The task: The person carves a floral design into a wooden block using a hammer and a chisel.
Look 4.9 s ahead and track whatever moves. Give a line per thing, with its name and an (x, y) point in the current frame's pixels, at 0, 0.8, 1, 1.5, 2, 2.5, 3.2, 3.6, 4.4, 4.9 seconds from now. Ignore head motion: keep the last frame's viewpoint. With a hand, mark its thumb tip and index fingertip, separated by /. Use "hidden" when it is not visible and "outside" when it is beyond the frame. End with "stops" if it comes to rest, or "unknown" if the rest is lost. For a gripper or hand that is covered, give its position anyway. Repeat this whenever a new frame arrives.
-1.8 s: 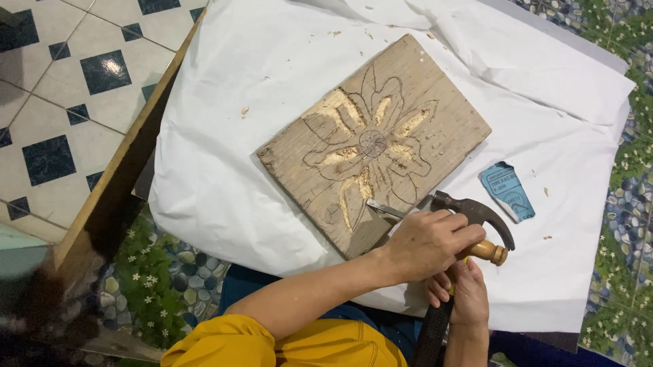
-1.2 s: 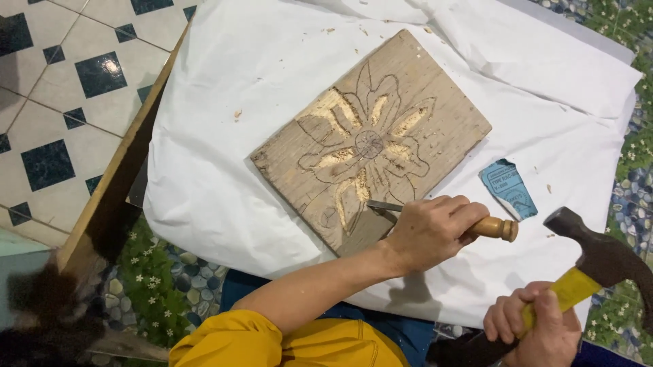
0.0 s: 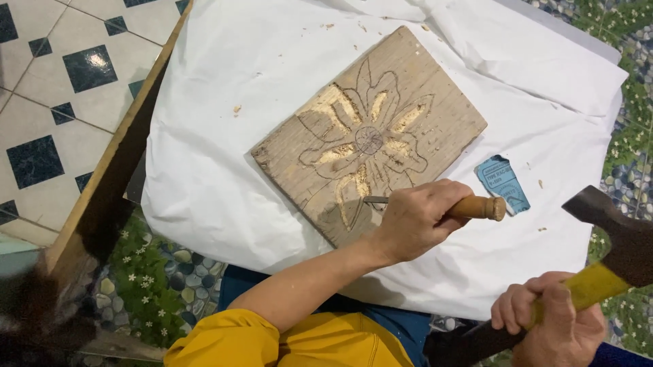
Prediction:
claw hammer with yellow and black handle: (586, 287) (538, 279) (558, 284) (547, 284) (546, 289) (539, 288) (531, 285) (562, 308) (550, 301) (541, 300)
wood-handled chisel: (441, 205) (432, 212) (440, 217) (437, 217) (441, 236) (435, 229) (430, 222) (434, 217) (441, 230) (434, 224)
left hand: (470, 215)/(470, 202) (465, 215)/(462, 209) (472, 224)/(473, 216) (471, 229)/(473, 216) (476, 253)/(478, 242) (462, 245)/(471, 231) (463, 228)/(460, 225) (465, 228)/(464, 222) (478, 242)/(472, 235) (464, 236)/(467, 227)
right hand: (559, 277)/(541, 287) (510, 278)/(504, 286) (530, 279)/(524, 288) (519, 281)/(512, 287) (519, 288)/(508, 294) (514, 287)/(504, 291) (512, 291)/(490, 287) (529, 304)/(518, 295) (521, 299)/(513, 307) (515, 295)/(507, 303)

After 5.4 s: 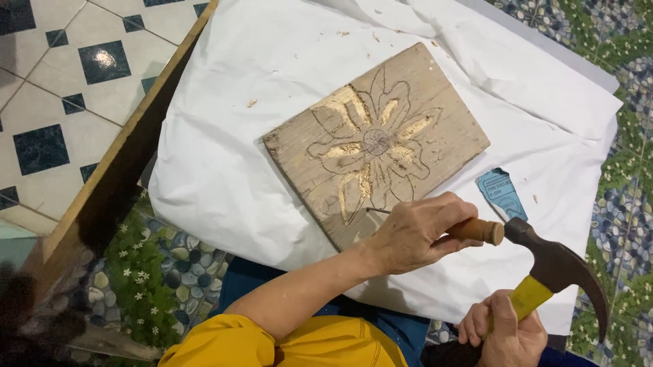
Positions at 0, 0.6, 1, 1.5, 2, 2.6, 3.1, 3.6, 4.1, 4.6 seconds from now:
claw hammer with yellow and black handle: (527, 297) (522, 291) (519, 288) (521, 281) (577, 294) (549, 324) (522, 308) (528, 307) (514, 296) (509, 295)
wood-handled chisel: (437, 223) (431, 220) (426, 217) (425, 214) (427, 218) (433, 219) (430, 221) (422, 222) (413, 222) (423, 234)
left hand: (468, 241)/(476, 221) (460, 233)/(469, 217) (456, 227)/(465, 212) (456, 219)/(459, 211) (455, 223)/(452, 221) (457, 222)/(456, 219) (465, 223)/(454, 222) (444, 218)/(441, 223) (438, 218)/(433, 226) (452, 240)/(443, 243)
right hand: (502, 293)/(497, 299) (499, 290)/(493, 296) (498, 286)/(493, 292) (499, 281)/(493, 287) (543, 290)/(527, 293) (504, 314)/(503, 325) (497, 305)/(490, 313) (506, 300)/(495, 312) (490, 293)/(484, 303) (490, 295)/(482, 302)

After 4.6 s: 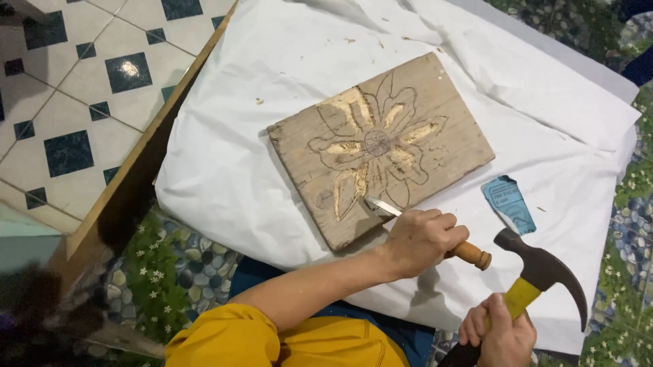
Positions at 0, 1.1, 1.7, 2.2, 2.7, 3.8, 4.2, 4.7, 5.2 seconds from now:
claw hammer with yellow and black handle: (519, 297) (506, 297) (506, 295) (516, 290) (512, 279) (524, 280) (554, 314) (513, 305) (500, 297)
wood-handled chisel: (430, 231) (342, 159) (358, 161) (419, 234) (423, 230) (420, 220) (424, 222) (417, 222) (411, 222)
left hand: (459, 237)/(450, 239) (352, 160)/(351, 152) (379, 162)/(378, 152) (451, 254)/(439, 239) (459, 248)/(444, 235) (451, 234)/(441, 223) (454, 228)/(441, 228) (444, 217)/(435, 227) (431, 222)/(427, 227)
right hand: (500, 297)/(492, 303) (487, 296)/(480, 302) (486, 293)/(480, 301) (495, 290)/(491, 293) (491, 281)/(486, 286) (499, 285)/(495, 285) (547, 320)/(514, 328) (492, 297)/(484, 316) (480, 297)/(473, 303)

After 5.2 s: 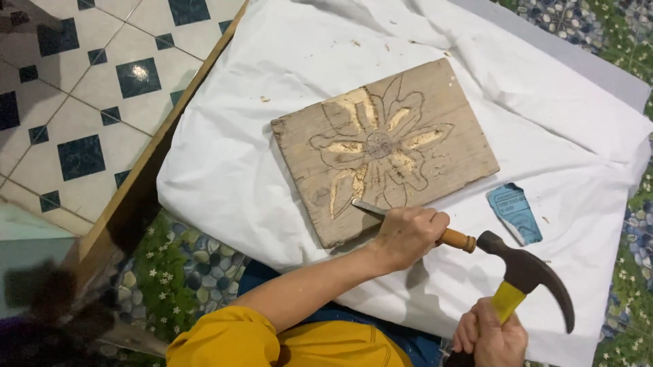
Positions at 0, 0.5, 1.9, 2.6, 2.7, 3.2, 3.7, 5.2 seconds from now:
claw hammer with yellow and black handle: (506, 302) (520, 298) (496, 293) (458, 249) (455, 242) (456, 232) (465, 231) (485, 257)
wood-handled chisel: (415, 224) (418, 228) (401, 226) (259, 145) (260, 141) (250, 138) (268, 166) (455, 260)
wooden block with carved flower: (380, 149) (380, 149) (380, 149) (379, 155) (378, 154) (380, 153) (389, 162) (392, 158)
left hand: (436, 224)/(432, 229) (449, 224)/(438, 234) (438, 225)/(428, 225) (284, 146)/(265, 124) (282, 142)/(272, 137) (273, 137)/(264, 137) (289, 171)/(281, 162) (492, 285)/(501, 266)
right hand: (486, 301)/(479, 307) (500, 298)/(492, 301) (476, 294)/(468, 299) (450, 243)/(435, 220) (445, 239)/(435, 218) (441, 230)/(434, 228) (452, 225)/(445, 204) (464, 270)/(465, 265)

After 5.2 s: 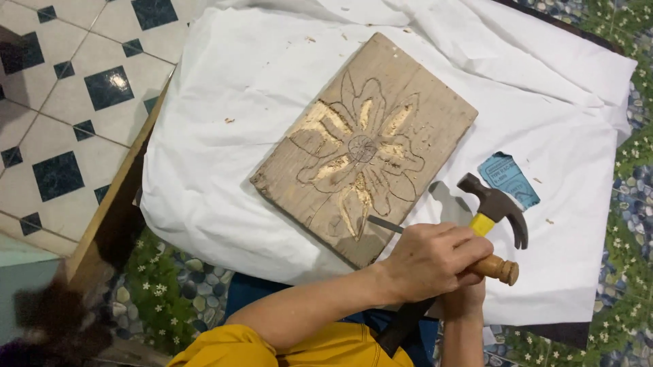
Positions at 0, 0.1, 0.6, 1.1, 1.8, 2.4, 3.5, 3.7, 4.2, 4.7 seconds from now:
claw hammer with yellow and black handle: (480, 227) (484, 225) (522, 243) (565, 290) (545, 290) (527, 282) (523, 278) (525, 277) (535, 277) (575, 300)
wood-handled chisel: (444, 248) (440, 240) (442, 232) (442, 219) (432, 217) (429, 219) (445, 233) (444, 231) (446, 223) (443, 225)
left hand: (486, 268)/(491, 247) (484, 257)/(485, 237) (483, 249)/(480, 232) (475, 227)/(470, 214) (462, 226)/(460, 218) (456, 229)/(454, 220) (480, 246)/(485, 232) (477, 241)/(484, 230) (480, 241)/(484, 220) (478, 237)/(474, 225)
right hand: (460, 245)/(461, 239) (461, 250)/(461, 245) (501, 247)/(492, 243) (544, 287)/(532, 281) (524, 285)/(514, 283) (507, 277)/(501, 279) (507, 274)/(498, 275) (505, 275)/(498, 275) (515, 276)/(505, 273) (541, 291)/(538, 292)

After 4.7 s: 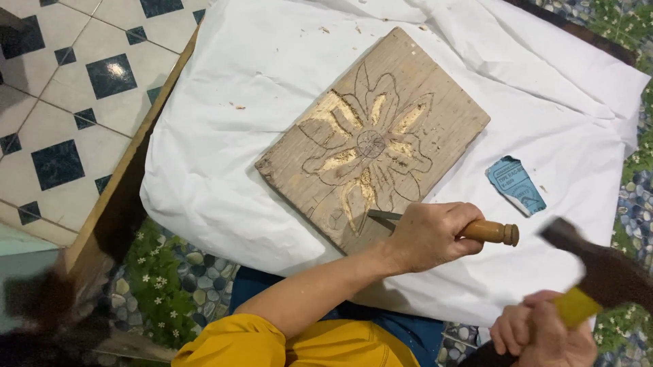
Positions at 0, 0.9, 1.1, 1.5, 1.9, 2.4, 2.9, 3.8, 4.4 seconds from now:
claw hammer with yellow and black handle: (572, 307) (541, 282) (521, 277) (504, 268) (487, 268) (488, 269) (486, 271) (485, 261) (431, 213)
wood-handled chisel: (445, 225) (428, 218) (423, 219) (349, 180) (319, 204) (324, 213) (330, 212) (322, 217) (325, 223)
left hand: (480, 239)/(476, 227) (457, 229)/(454, 220) (451, 227)/(448, 219) (387, 186)/(390, 172) (349, 212)/(348, 196) (356, 208)/(355, 196) (377, 208)/(357, 193) (337, 222)/(345, 216) (346, 232)/(347, 218)
right hand: (538, 297)/(536, 297) (515, 279)/(510, 284) (503, 277)/(494, 281) (490, 267)/(479, 270) (475, 269)/(465, 270) (475, 270)/(465, 271) (474, 270)/(463, 270) (470, 262)/(464, 260) (425, 212)/(419, 216)

